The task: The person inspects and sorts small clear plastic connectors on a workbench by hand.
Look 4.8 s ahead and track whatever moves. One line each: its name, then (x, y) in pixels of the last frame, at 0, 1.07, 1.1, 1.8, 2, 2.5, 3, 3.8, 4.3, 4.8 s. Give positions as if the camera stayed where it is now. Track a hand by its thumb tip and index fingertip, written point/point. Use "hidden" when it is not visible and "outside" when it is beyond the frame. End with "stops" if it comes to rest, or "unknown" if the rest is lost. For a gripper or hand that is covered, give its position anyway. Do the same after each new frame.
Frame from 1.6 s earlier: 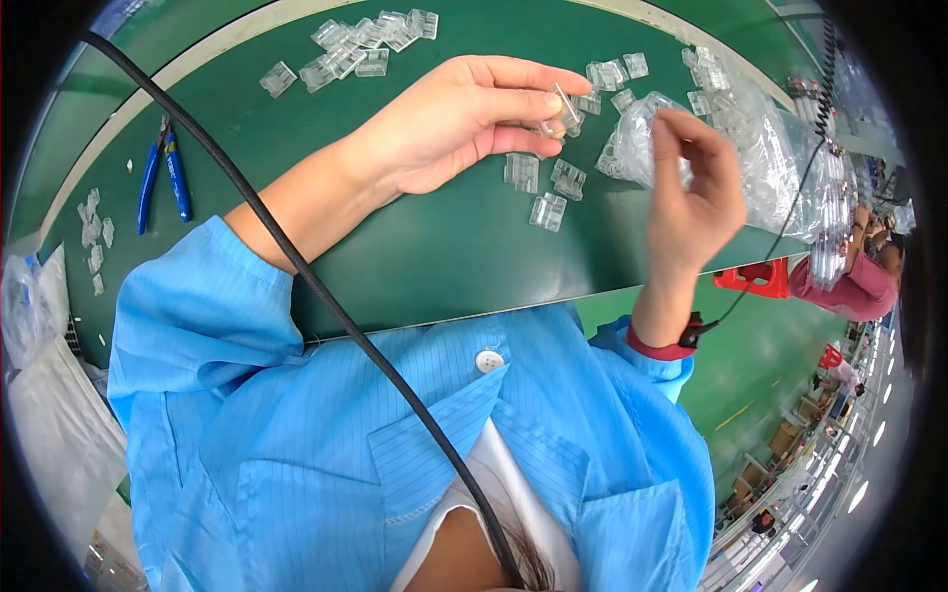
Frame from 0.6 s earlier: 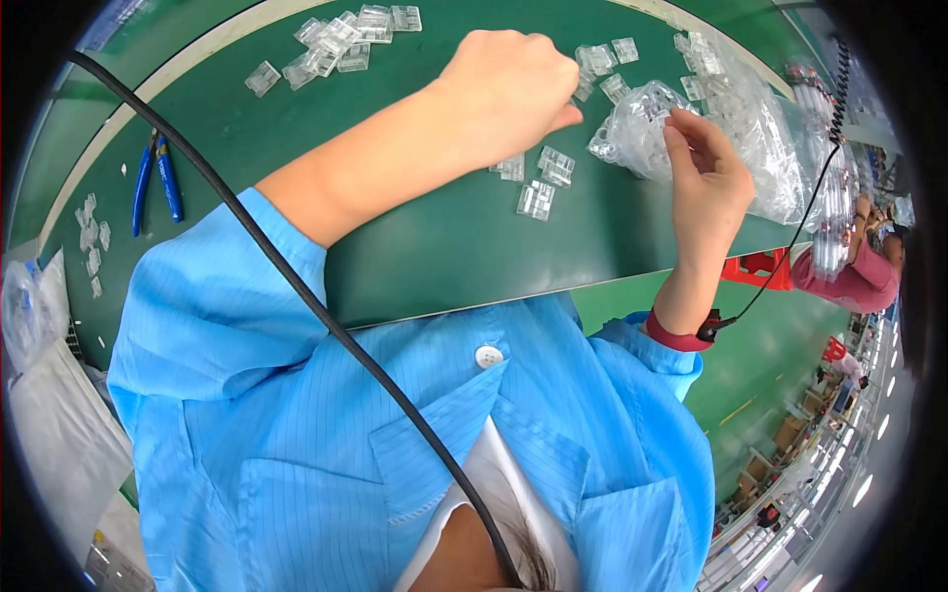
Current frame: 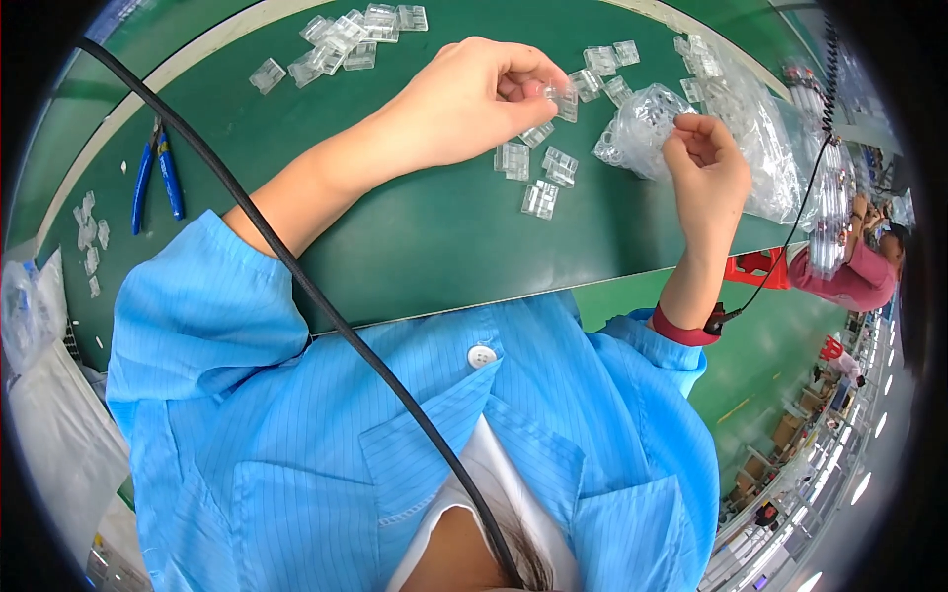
clear plastic connector: (560, 102) (567, 114) (568, 112) (565, 115) (557, 104) (564, 104) (570, 119) (559, 102) (476, 51) (375, 11)
thin metal pin: hidden hidden hidden hidden (576, 121) (572, 98) (580, 117) (572, 100) hidden hidden
left hand: (549, 107)/(556, 95) (556, 122)/(574, 104) (556, 122)/(573, 103) (558, 122)/(564, 103) (563, 103)/(567, 91) (561, 93)/(575, 86) (571, 117)/(592, 92) (565, 102)/(585, 89) (470, 45)/(483, 39) (391, 7)/outside
right hand: (677, 135)/(680, 122) (587, 120)/(607, 107) (586, 120)/(607, 107) (575, 131)/(597, 117) (576, 145)/(591, 137) (578, 122)/(608, 113) (599, 111)/(607, 97) (678, 146)/(695, 139) (686, 137)/(701, 129) (660, 129)/(678, 117)

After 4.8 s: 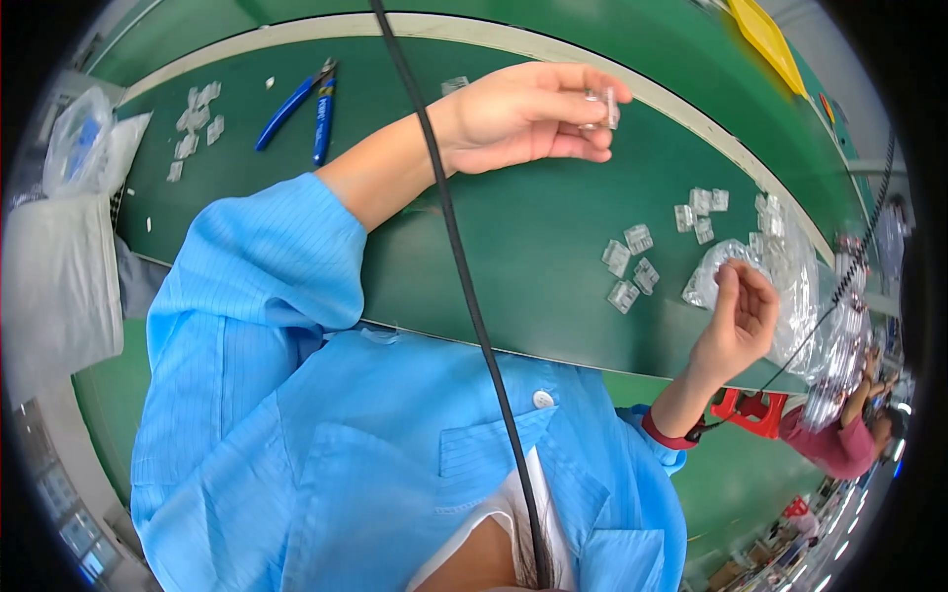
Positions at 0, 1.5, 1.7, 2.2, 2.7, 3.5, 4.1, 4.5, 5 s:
blue-handled cutters: (310, 105) (325, 98) (366, 50) (675, 127) (662, 127) stops
bunch of clear plastic connectors: (528, 98) (528, 98) (528, 98) (528, 98) (518, 96) (240, 98) stops
handful of clear plastic connectors: (767, 221) (767, 221) (767, 221) (767, 221) (767, 221) (767, 221) (764, 243) (750, 218) (666, 214)
left hand: (607, 111)/(633, 111) (337, 121)/(315, 78) (380, 75)/(378, 27) (658, 146)/(664, 107) (550, 118)/(549, 97) (292, 70)/(292, 46) (761, 273)/(775, 250) (741, 226)/(743, 213) (664, 238)/(675, 220)
right hand: (727, 273)/(743, 268) (675, 264)/(690, 239) (660, 265)/(675, 243) (684, 299)/(703, 281) (683, 293)/(699, 274) (657, 293)/(668, 280) (648, 299)/(664, 289) (654, 300)/(670, 290) (657, 294)/(671, 279)

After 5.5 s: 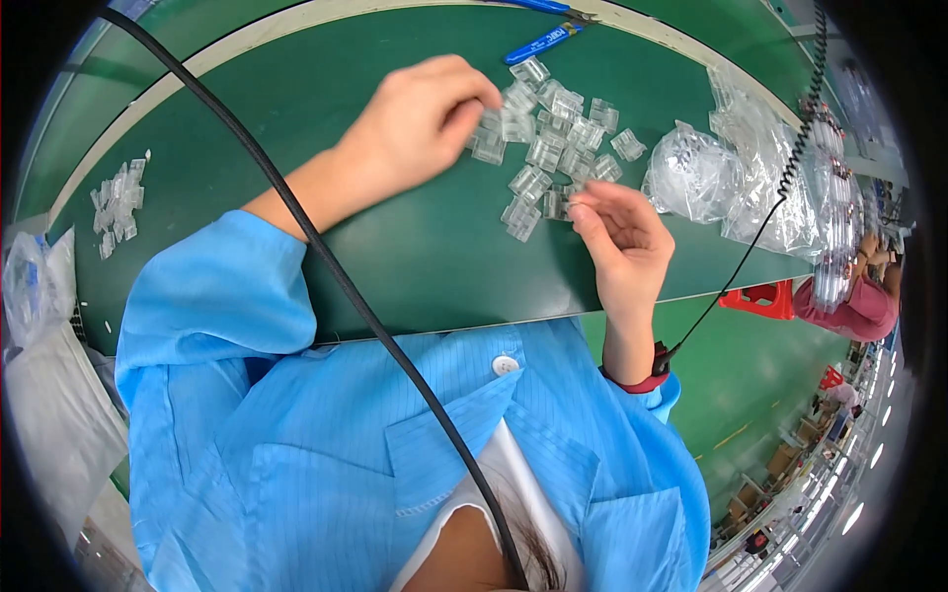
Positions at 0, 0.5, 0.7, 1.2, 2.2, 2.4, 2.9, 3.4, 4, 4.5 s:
clear plastic connector: (529, 73) (559, 81) (572, 85) (610, 128) (612, 138) (611, 139) (607, 140) (606, 134) (614, 130) (346, 36)
left hand: (474, 102)/(491, 102) (534, 77)/(539, 68) (564, 89)/(577, 75) (590, 131)/(602, 115) (600, 144)/(618, 124) (594, 144)/(622, 129) (599, 147)/(610, 132) (592, 134)/(594, 115) (616, 124)/(621, 116) (342, 37)/(351, 25)
right hand: (577, 210)/(584, 184) (595, 189)/(606, 163) (627, 164)/(638, 143) (625, 139)/(639, 121) (626, 152)/(644, 141) (626, 152)/(643, 142) (623, 154)/(640, 140) (614, 175)/(624, 176) (627, 148)/(646, 148) (691, 173)/(692, 161)

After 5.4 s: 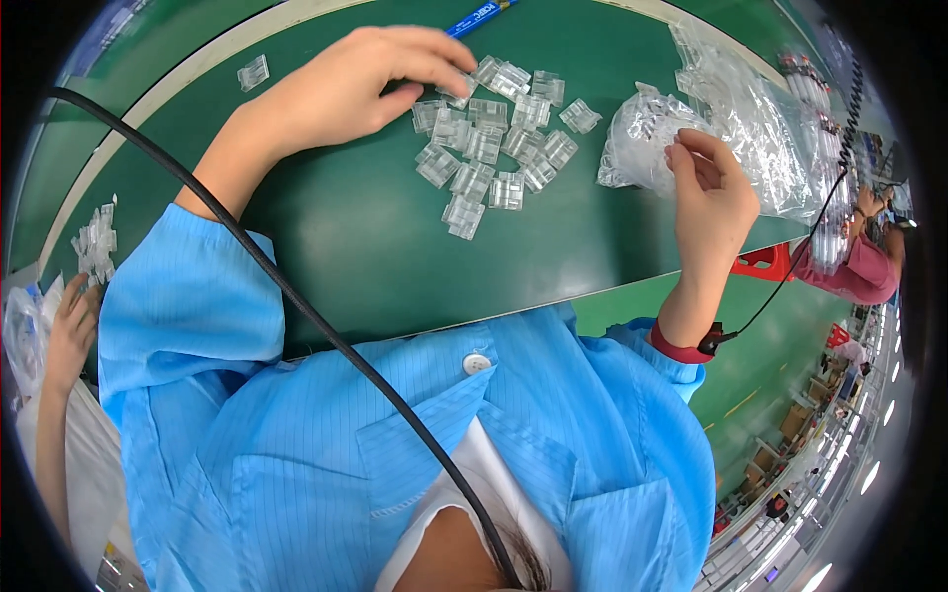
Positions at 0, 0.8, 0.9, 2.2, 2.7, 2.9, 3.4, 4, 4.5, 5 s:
clear plastic connector: (458, 89) (545, 104) (542, 104) (528, 100) (530, 101) (528, 105) (527, 106) (537, 118) (396, 32) (245, 71)
left hand: (419, 80)/(462, 77) (523, 108)/(542, 83) (524, 110)/(545, 86) (527, 89)/(534, 80) (536, 101)/(538, 86) (533, 99)/(537, 89) (530, 99)/(537, 92) (534, 103)/(552, 97) (380, 31)/(398, 26) (415, 118)/(446, 105)
right hand: (677, 148)/(682, 136) (556, 113)/(568, 95) (556, 116)/(568, 97) (551, 129)/(577, 136) (559, 136)/(580, 147) (561, 139)/(589, 147) (557, 139)/(583, 147) (559, 128)/(586, 119) (669, 136)/(669, 123) (671, 129)/(669, 118)

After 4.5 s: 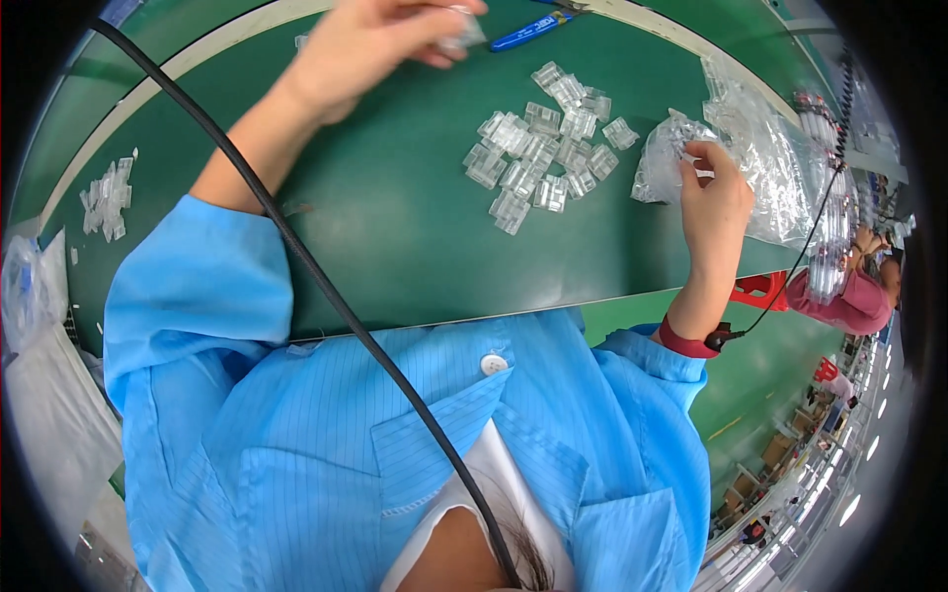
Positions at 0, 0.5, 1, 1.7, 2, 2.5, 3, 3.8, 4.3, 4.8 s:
clear plastic connector: (461, 30) (296, 43) stops
clear plastic connector: (550, 77) (550, 77) (554, 77) (560, 78) (527, 60) (584, 105) (565, 117) (567, 107) (376, 32) (315, 42)
left hand: (445, 26)/(461, 24) (468, 115)/(499, 107) (541, 72)/(530, 57) (534, 69)/(534, 68) (529, 70)/(536, 65) (561, 105)/(576, 89) (563, 122)/(582, 102) (564, 92)/(572, 88) (377, 36)/(387, 17) (522, 134)/(559, 128)
right hand: (690, 159)/(691, 147) (693, 153)/(692, 143) (694, 147)/(703, 140) (658, 148)/(670, 138) (635, 138)/(643, 121) (598, 113)/(615, 100) (586, 128)/(606, 119) (586, 127)/(611, 130) (687, 165)/(691, 154) (700, 153)/(700, 143)

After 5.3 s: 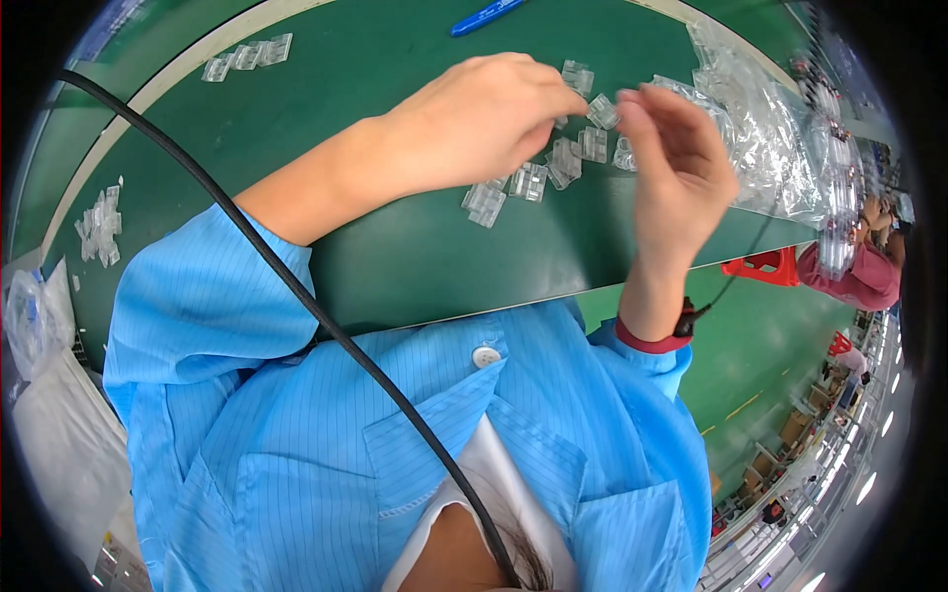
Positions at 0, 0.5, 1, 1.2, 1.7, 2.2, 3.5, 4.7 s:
clear plastic connector: (560, 117) (531, 89) (526, 95) (527, 98) (522, 94) (516, 65) (283, 65) (283, 65)
thin metal pin: hidden hidden hidden hidden (539, 98) (529, 61) hidden hidden
left hand: (541, 121)/(574, 109) (519, 94)/(533, 75) (521, 106)/(538, 78) (520, 108)/(539, 82) (524, 87)/(535, 70) (512, 59)/(533, 51) (548, 85)/(558, 84) (526, 104)/(545, 79)
right hand: (631, 108)/(643, 90) (557, 96)/(569, 76) (557, 104)/(572, 91) (557, 109)/(570, 98) (551, 128)/(560, 129) (662, 109)/(671, 98) (680, 122)/(689, 112) (556, 104)/(572, 95)

